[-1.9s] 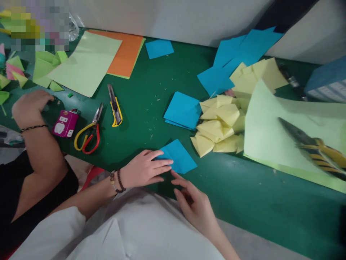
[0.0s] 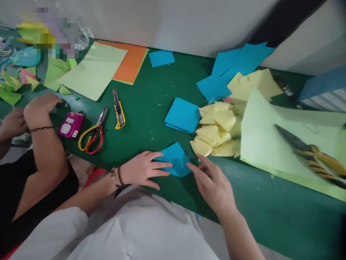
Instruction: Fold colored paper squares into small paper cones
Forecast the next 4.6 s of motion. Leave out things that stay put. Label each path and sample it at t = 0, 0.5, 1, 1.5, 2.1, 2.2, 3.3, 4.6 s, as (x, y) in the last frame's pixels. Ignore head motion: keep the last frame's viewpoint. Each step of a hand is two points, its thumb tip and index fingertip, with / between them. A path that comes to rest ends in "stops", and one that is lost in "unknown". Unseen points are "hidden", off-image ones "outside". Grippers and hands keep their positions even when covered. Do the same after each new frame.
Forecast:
right hand: (200, 171)/(189, 164) (188, 177)/(180, 176) (177, 171)/(172, 164) (174, 168)/(172, 166) (175, 167)/(172, 165) (175, 167)/(172, 165) (175, 166)/(172, 160) (183, 176)/(184, 176)

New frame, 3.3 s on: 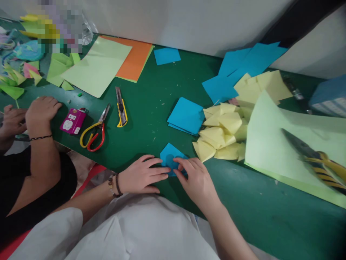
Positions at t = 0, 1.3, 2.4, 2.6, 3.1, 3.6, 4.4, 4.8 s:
blue origami paper square: (172, 159) (174, 161) (175, 167) (175, 168) (176, 166) stops
left hand: (161, 192)/(167, 176) (161, 194)/(172, 170) (156, 189)/(162, 176) (158, 188)/(166, 171) (157, 193)/(165, 176) (158, 194)/(170, 178) stops
right hand: (176, 167)/(174, 161) (184, 177)/(185, 178) (196, 176)/(184, 172) (189, 182)/(182, 180) (181, 176)/(177, 171) (178, 174)/(175, 172) stops

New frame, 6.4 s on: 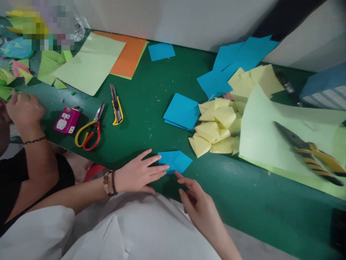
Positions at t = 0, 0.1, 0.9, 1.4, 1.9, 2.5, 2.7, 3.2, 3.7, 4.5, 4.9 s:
left hand: (156, 194)/(165, 174) (156, 194)/(165, 174) (157, 194)/(169, 166) (155, 192)/(168, 168) (154, 190)/(166, 173) (154, 185)/(156, 172) (157, 187)/(164, 168) (157, 186)/(163, 174) (158, 190)/(169, 173) (158, 190)/(168, 174) (159, 190)/(169, 172)
right hand: (181, 189)/(179, 185) (189, 189)/(187, 184) (169, 174)/(168, 178) (167, 186)/(165, 184) (179, 185)/(176, 184) (193, 172)/(184, 168) (189, 178)/(182, 177) (183, 171)/(176, 168) (177, 165)/(175, 162) stops

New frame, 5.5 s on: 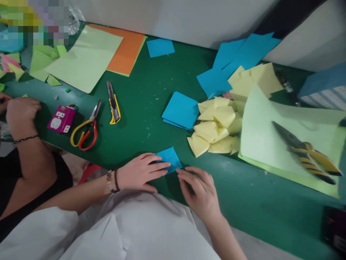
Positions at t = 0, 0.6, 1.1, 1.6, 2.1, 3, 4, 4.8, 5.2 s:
left hand: (160, 194)/(166, 171) (159, 193)/(166, 172) (160, 194)/(169, 169) (160, 193)/(170, 167) (159, 192)/(168, 174) (153, 192)/(158, 173) (155, 163)/(162, 158) (158, 167)/(159, 166) (155, 177)/(158, 174)
right hand: (184, 176)/(179, 176) (191, 174)/(189, 174) (177, 170)/(177, 176) (173, 174)/(172, 179) (183, 167)/(183, 169) (175, 176)/(172, 169) (180, 165)/(172, 155) (174, 166)/(173, 166) (172, 166)/(172, 169)

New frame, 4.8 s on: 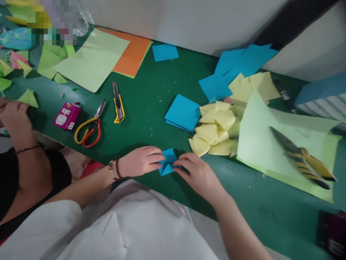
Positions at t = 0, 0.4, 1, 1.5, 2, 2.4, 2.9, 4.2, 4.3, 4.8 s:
left hand: (160, 167)/(161, 166) (157, 176)/(159, 174) (156, 176)/(161, 175) (155, 176)/(164, 177) (156, 176)/(163, 176) (153, 175)/(164, 176) stops
right hand: (176, 166)/(174, 166) (173, 165)/(173, 169) (173, 164)/(172, 165) (173, 163)/(172, 164) (172, 163)/(173, 165) (177, 188)/(173, 188) (172, 191)/(172, 189) (179, 181)/(176, 176) (187, 179)/(185, 177) (188, 170)/(188, 166)

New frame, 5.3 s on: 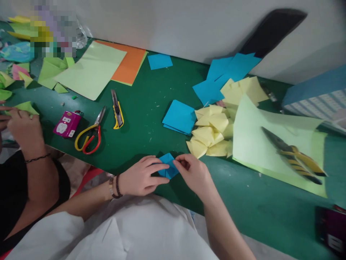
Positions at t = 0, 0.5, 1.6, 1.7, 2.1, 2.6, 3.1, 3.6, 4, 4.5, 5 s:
blue origami paper square: (168, 166) (172, 156) (176, 151) (176, 150) (177, 144) (177, 141) (182, 136) (183, 142) (183, 144) (176, 146) (175, 150)
left hand: (158, 182)/(169, 181) (179, 143)/(174, 144) (182, 148)/(169, 150) (183, 149)/(173, 150) (182, 149)/(178, 146) (180, 148)/(179, 142) (174, 128)/(176, 139) (175, 134)/(160, 145) (174, 136)/(161, 148) (176, 142)/(177, 132) (174, 136)/(177, 137)
right hand: (176, 160)/(176, 162) (178, 144)/(180, 148) (187, 138)/(187, 146) (188, 137)/(187, 146) (184, 139)/(186, 148) (186, 139)/(183, 139) (192, 140)/(194, 129) (194, 140)/(191, 130) (196, 138)/(191, 131) (188, 141)/(184, 133) (181, 144)/(185, 130)

